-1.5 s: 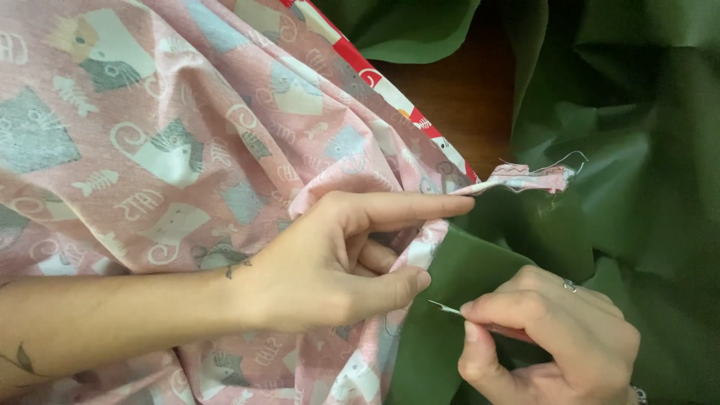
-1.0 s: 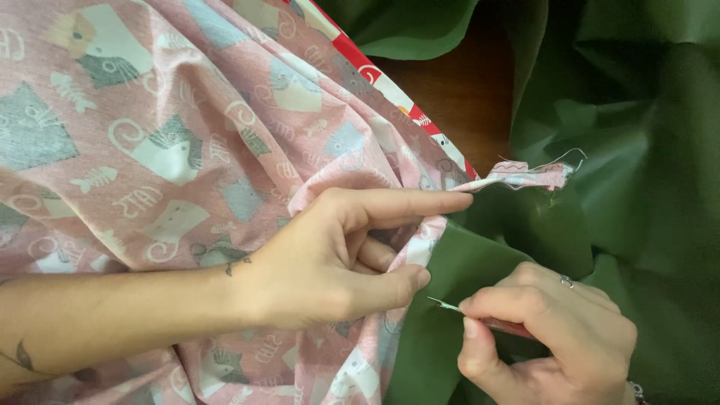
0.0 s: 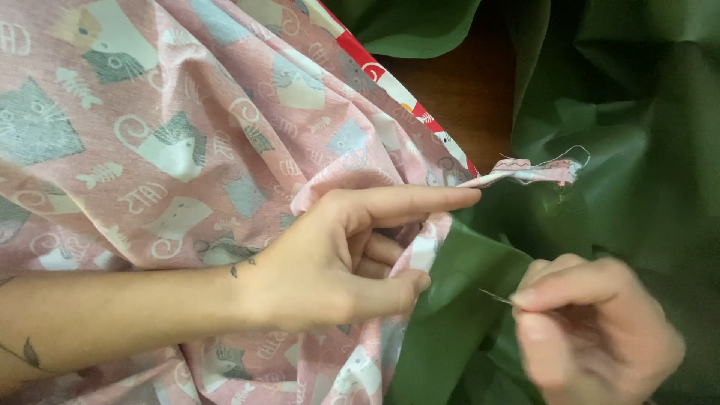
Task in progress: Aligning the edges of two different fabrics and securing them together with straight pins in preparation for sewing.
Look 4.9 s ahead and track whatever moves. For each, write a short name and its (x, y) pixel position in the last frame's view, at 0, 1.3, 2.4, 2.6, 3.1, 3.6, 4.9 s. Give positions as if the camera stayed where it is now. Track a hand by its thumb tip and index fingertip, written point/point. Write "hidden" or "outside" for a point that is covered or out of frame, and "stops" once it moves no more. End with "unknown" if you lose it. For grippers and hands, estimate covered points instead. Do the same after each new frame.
red-handled seam ripper: (513, 304) (476, 311) (482, 304) (501, 300) (502, 306) (506, 309) (553, 310)
left hand: (427, 284)/(484, 199) (431, 317)/(478, 207) (429, 316)/(479, 205) (429, 316)/(480, 203) (433, 318)/(480, 212) (424, 319)/(476, 222) (409, 312)/(465, 241)
right hand: (528, 304)/(525, 298) (482, 308)/(485, 303) (482, 300)/(481, 296) (500, 298)/(496, 291) (516, 306)/(506, 297) (523, 295)/(503, 306) (580, 312)/(553, 292)

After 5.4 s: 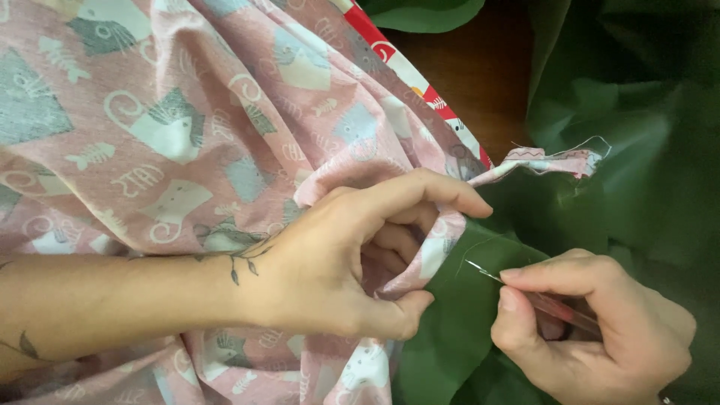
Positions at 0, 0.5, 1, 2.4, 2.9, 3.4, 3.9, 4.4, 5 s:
red-handled seam ripper: (524, 292) (503, 283) (520, 267) (510, 246) (516, 256) (549, 223) (585, 188) (626, 148) (542, 253)
pink cat-print fabric: (217, 166) (216, 165) (217, 159) (163, 71) (163, 71) (163, 71) (190, 145) (195, 162) (207, 166)
dark green fabric: (613, 189) (613, 189) (613, 189) (613, 189) (613, 189) (613, 189) (656, 142) (671, 104) (598, 131)
left hand: (419, 299)/(482, 219) (420, 301)/(484, 219) (451, 310)/(460, 224) (158, 195)/(174, 272) (313, 271)/(315, 255) (450, 336)/(450, 258) (437, 301)/(388, 310) (420, 332)/(394, 316) (418, 330)/(481, 256)
right hand: (505, 271)/(510, 275) (485, 280)/(491, 267) (535, 281)/(526, 254) (517, 255)/(514, 240) (524, 272)/(513, 244) (632, 303)/(597, 281) (622, 290)/(535, 283) (539, 164)/(608, 171) (660, 210)/(623, 226)

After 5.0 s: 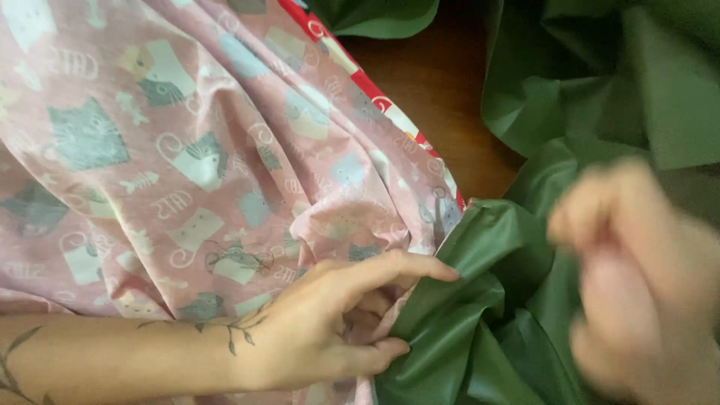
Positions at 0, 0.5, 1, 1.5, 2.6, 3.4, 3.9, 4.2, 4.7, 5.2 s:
red-handled seam ripper: (506, 281) (461, 344) (442, 332) hidden (438, 313) (439, 315) (458, 306) (469, 317) (453, 288) (439, 307)
dark green fabric: (557, 180) (579, 185) (567, 191) (574, 196) (576, 196) (574, 198) (571, 200) (574, 201) (574, 195) (568, 198)
left hand: (399, 348)/(452, 281) (401, 336)/(450, 256) (398, 332)/(450, 253) (402, 335)/(453, 256) (401, 331)/(452, 250) (400, 327)/(449, 260) (396, 331)/(445, 253) (397, 332)/(442, 253) (414, 318)/(451, 261) (407, 315)/(440, 261)
right hand: (587, 245)/(564, 258) (443, 359)/(462, 344) (428, 333)/(461, 346) (433, 325)/(457, 333) (438, 325)/(455, 325) (452, 325)/(462, 330) (466, 312)/(475, 327) (453, 320)/(455, 317) (459, 286)/(461, 288) (434, 291)/(449, 319)

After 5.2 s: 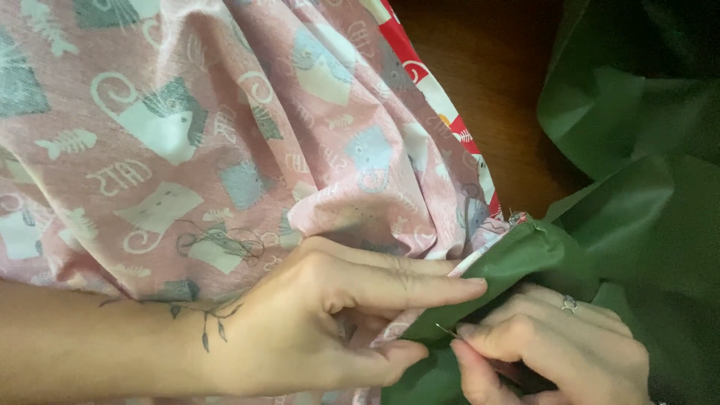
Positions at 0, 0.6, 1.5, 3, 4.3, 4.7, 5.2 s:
red-handled seam ripper: (459, 336) (454, 329) (468, 321) (485, 315) hidden (487, 325) (461, 352)
dark green fabric: (636, 214) (637, 216) (644, 226) (653, 229) (637, 214) (645, 229) (637, 228)
left hand: (420, 347)/(476, 289) (416, 345)/(472, 286) (416, 341)/(474, 286) (417, 342)/(484, 290) (412, 336)/(480, 279) (414, 347)/(482, 275) (410, 344)/(481, 282)
right hand: (455, 315)/(470, 354) (456, 322)/(474, 352) (465, 319)/(495, 354) (495, 322)/(504, 345) (647, 298)/(658, 323) (479, 321)/(496, 343) (463, 336)/(474, 355)

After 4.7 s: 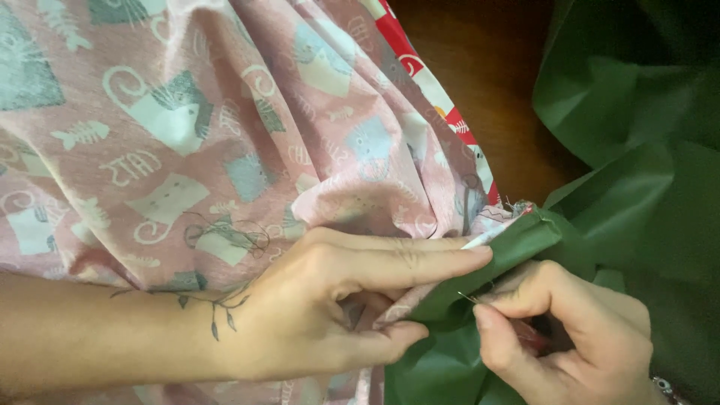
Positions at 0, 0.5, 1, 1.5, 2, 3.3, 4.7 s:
red-handled seam ripper: (486, 308) (461, 335) (488, 319) (483, 267) (486, 265) (504, 303) (477, 319)
pink cat-print fabric: (218, 169) (215, 169) (212, 174) (216, 179) (216, 179) (203, 179) (224, 169)
dark green fabric: (636, 205) (628, 204) (644, 213) (660, 219) (660, 219) (679, 223) (644, 196)
left hand: (415, 330)/(479, 256) (412, 328)/(478, 263) (440, 290)/(451, 286) (416, 311)/(405, 332) (123, 204)/(180, 251) (448, 325)/(473, 275) (448, 324)/(469, 312)
right hand: (478, 304)/(496, 326) (463, 319)/(474, 337) (489, 311)/(504, 321) (488, 275)/(502, 284) (497, 268)/(502, 280) (512, 305)/(509, 298) (491, 320)/(494, 305)

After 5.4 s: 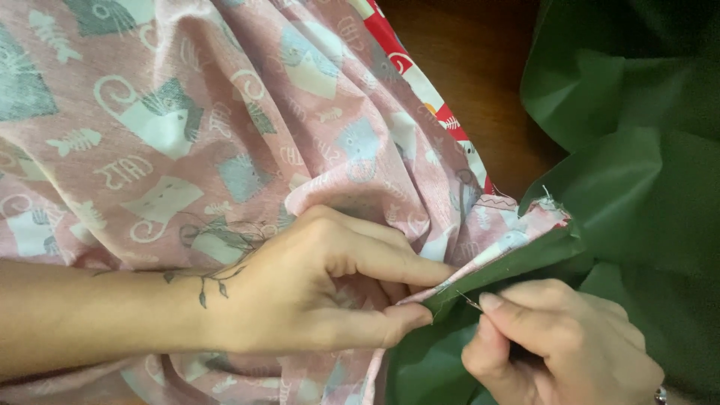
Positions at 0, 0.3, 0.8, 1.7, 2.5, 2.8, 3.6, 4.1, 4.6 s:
red-handled seam ripper: (479, 307) (480, 305) (504, 309) hidden (541, 284) (539, 300) (521, 282) (535, 279) (538, 292)
pink cat-print fabric: (212, 171) (210, 171) (211, 172) (204, 172) (197, 173) (195, 176) (208, 183) (210, 180) (215, 177)
dark green fabric: (624, 197) (625, 197) (636, 195) (666, 194) outside outside outside outside outside
left hand: (430, 321)/(466, 291) (428, 322)/(470, 282) (429, 320)/(472, 283) (424, 317)/(480, 258) (441, 328)/(496, 268) (435, 325)/(490, 246) (436, 322)/(504, 262) (432, 317)/(503, 273) (448, 315)/(491, 272)
right hand: (492, 303)/(491, 297) (491, 299)/(493, 295) (512, 313)/(522, 298) (539, 311)/(528, 291) (544, 312)/(550, 281) (561, 316)/(554, 305) (540, 292)/(540, 289) (545, 296)/(547, 278) (554, 297)/(551, 289)

